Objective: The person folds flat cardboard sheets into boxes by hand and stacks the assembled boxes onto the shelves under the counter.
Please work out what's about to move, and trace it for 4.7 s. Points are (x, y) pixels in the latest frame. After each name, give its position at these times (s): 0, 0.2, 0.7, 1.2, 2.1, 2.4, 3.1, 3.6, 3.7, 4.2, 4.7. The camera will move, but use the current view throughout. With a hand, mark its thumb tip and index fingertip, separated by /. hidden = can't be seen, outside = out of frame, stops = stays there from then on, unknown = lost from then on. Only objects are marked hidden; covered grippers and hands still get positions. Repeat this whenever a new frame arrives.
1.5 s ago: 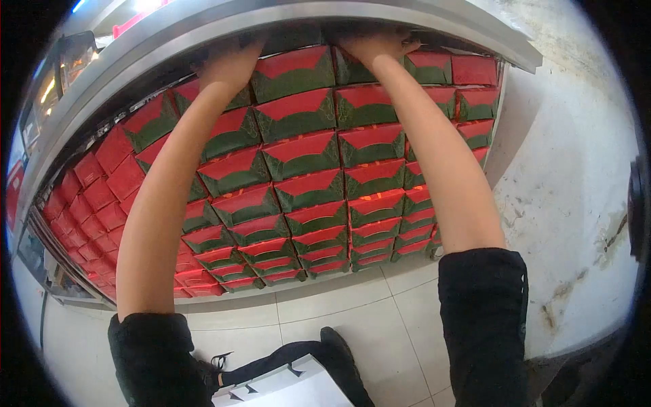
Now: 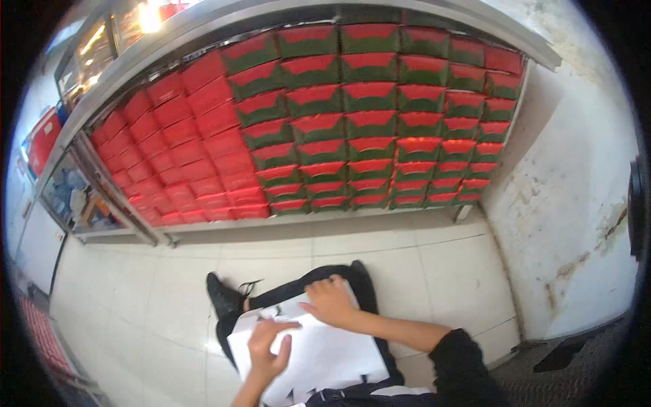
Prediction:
red and green cardboard food box: (308, 348) (301, 361) (285, 360) (243, 343) (253, 310) (239, 306) (240, 307) (239, 316) (242, 316) (238, 284) (236, 301)
left hand: (288, 337)/(294, 328) (287, 377)/(291, 370) (287, 357)/(280, 345) (276, 350)/(281, 334) (255, 352)/(233, 339) (249, 351)/(249, 344) (229, 363)/(215, 348) (267, 338)/(269, 334) (271, 339)/(275, 335) (268, 333)/(257, 320) (234, 345)/(218, 331)
right hand: (302, 309)/(310, 291) (318, 336)/(307, 311) (331, 367)/(327, 362) (298, 352)/(285, 349) (278, 323)/(276, 317) (272, 333)/(262, 330) (303, 293)/(299, 259) (289, 330)/(284, 325) (295, 334)/(288, 328) (301, 387)/(287, 365) (282, 319)/(278, 303)

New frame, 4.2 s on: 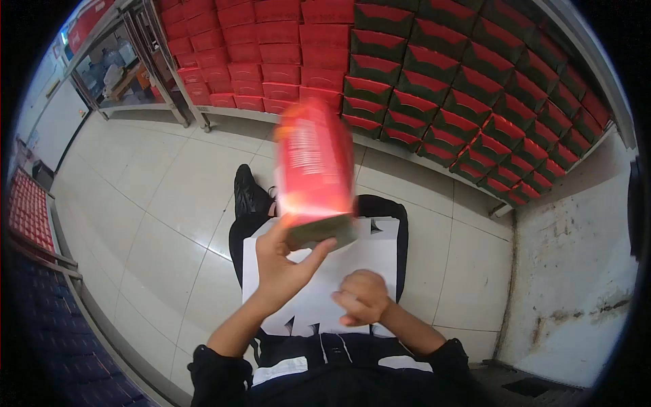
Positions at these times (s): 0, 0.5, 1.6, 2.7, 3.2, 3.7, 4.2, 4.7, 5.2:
red and green cardboard food box: (315, 173) (305, 192) (327, 230) (330, 277) (327, 277) (329, 281) (331, 278) (349, 251) (348, 260)
left hand: (332, 242)/(326, 221) (279, 246)/(264, 224) (271, 231)/(270, 218) (289, 281)/(282, 259) (287, 280)/(283, 259) (297, 314)/(283, 263) (301, 310)/(304, 283) (331, 294)/(344, 240) (343, 304)/(332, 237)
right hand: (336, 317)/(331, 286) (364, 229)/(361, 209) (367, 233)/(378, 222) (375, 288)/(380, 263) (368, 291)/(376, 263) (351, 321)/(363, 273) (359, 307)/(347, 293) (381, 278)/(394, 255) (373, 262)/(374, 242)

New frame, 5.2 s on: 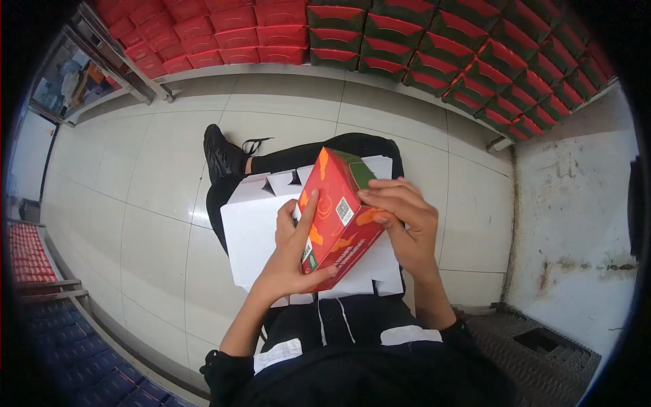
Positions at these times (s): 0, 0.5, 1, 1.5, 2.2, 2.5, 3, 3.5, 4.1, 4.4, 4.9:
red and green cardboard food box: (336, 219) (284, 177) (251, 192) (250, 194) (306, 224) (306, 224) (308, 238) (310, 223) (300, 211) (294, 171) (377, 25)
left hand: (338, 270)/(313, 192) (274, 189)/(291, 172) (209, 221)/(237, 185) (234, 245)/(236, 199) (279, 213)/(255, 188) (265, 203)/(266, 195) (268, 236)/(258, 219) (240, 250)/(247, 202) (290, 270)/(271, 210) (283, 247)/(161, 203) (402, 200)/(334, 265)
right hand: (366, 220)/(364, 194) (326, 248)/(309, 239) (319, 221)/(327, 161) (371, 174)/(359, 148) (328, 195)/(331, 189) (320, 195)/(322, 191) (351, 228)/(360, 205) (368, 194)/(360, 177) (360, 198)/(347, 191) (372, 178)/(394, 115) (378, 222)/(468, 74)

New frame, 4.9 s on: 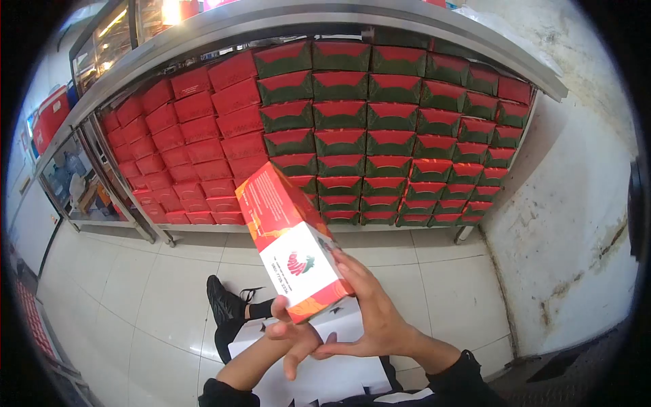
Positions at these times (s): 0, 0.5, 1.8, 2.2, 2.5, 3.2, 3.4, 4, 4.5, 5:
red and green cardboard food box: (295, 244) (379, 137) (352, 76) (348, 72) (346, 63) (328, 47) (330, 42) (340, 32) stops
left hand: (346, 327)/(293, 365) (306, 80)/(313, 52) (296, 55)/(301, 44) (294, 39)/(298, 42) (286, 32)/(302, 43) (275, 33)/(301, 44) (299, 33)/(295, 38) (325, 41)/(302, 27) (314, 40)/(304, 32) (322, 27)/(310, 29)
right hand: (320, 344)/(342, 261) (391, 191)/(398, 182) (359, 108)/(345, 95) (353, 111)/(340, 99) (351, 82)/(338, 68) (340, 67)/(325, 55) (345, 59)/(333, 46) (348, 61)/(349, 33) (365, 66)/(369, 49) (345, 60)/(344, 42)

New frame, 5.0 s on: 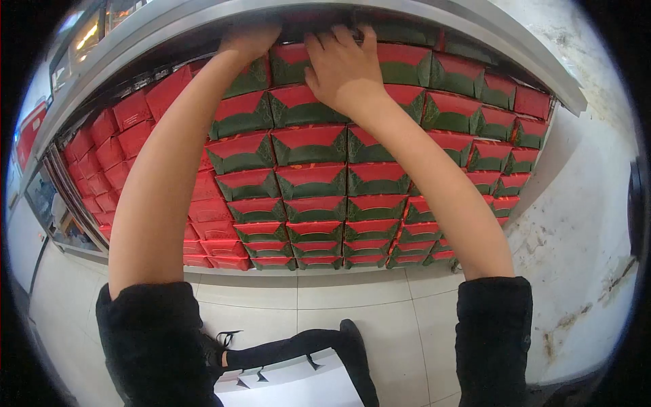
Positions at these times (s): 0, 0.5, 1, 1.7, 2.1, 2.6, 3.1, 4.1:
red and green cardboard food box: (290, 390) (290, 390) (290, 390) outside outside outside outside outside
left hand: (283, 22)/(269, 27) (300, 32)/(288, 14) (249, 94)/(251, 56) outside outside outside outside outside
right hand: (314, 65)/(312, 39) (316, 75)/(319, 44) (332, 257)/(331, 233) (300, 405)/(287, 399) outside outside outside outside

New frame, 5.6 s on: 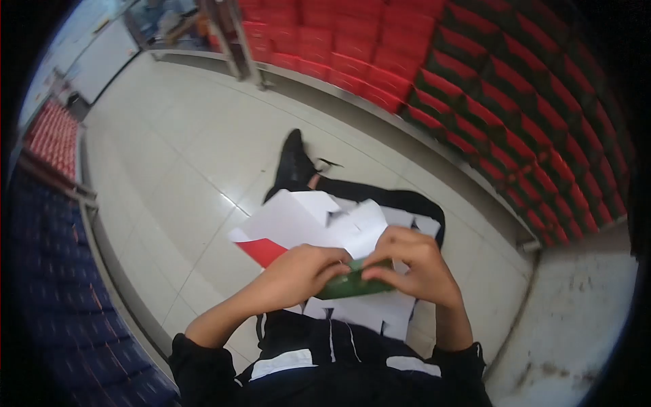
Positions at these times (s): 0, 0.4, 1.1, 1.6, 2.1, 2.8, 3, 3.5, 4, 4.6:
red and green cardboard food box: (315, 244) (322, 244) (363, 209) (320, 198) (408, 233) (356, 264) (360, 263) (352, 273) (358, 260) (364, 263)
left hand: (344, 271)/(344, 267) (355, 284)/(355, 282) (311, 259)/(306, 230) (325, 233)/(322, 223) (338, 274)/(295, 229) (330, 253)/(315, 225) (323, 252)/(309, 228) (311, 299)/(314, 245) (319, 275)/(329, 252) (327, 277)/(367, 246)
right hand: (368, 277)/(369, 265) (373, 288)/(375, 283) (427, 256)/(422, 223) (373, 236)/(371, 219) (350, 252)/(355, 237) (389, 279)/(401, 256) (402, 282)/(415, 252) (360, 317)/(393, 273) (372, 305)/(375, 282) (379, 296)/(366, 262)

